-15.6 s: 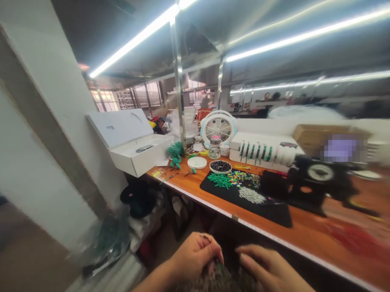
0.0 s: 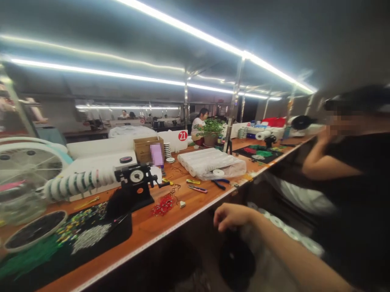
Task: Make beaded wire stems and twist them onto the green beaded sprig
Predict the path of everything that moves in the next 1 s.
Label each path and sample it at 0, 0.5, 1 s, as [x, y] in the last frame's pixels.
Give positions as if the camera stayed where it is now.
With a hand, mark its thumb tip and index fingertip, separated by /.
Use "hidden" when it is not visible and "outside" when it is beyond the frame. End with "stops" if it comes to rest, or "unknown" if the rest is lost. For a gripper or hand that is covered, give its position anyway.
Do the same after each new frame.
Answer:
right hand: [216, 233]/[215, 227] [235, 186]/[236, 185] outside

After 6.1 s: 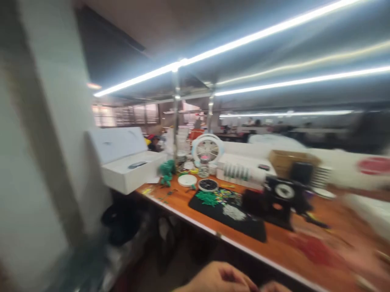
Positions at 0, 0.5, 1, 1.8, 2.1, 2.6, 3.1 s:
pink-handled thread snips: [336, 236] outside [305, 258] outside outside outside outside

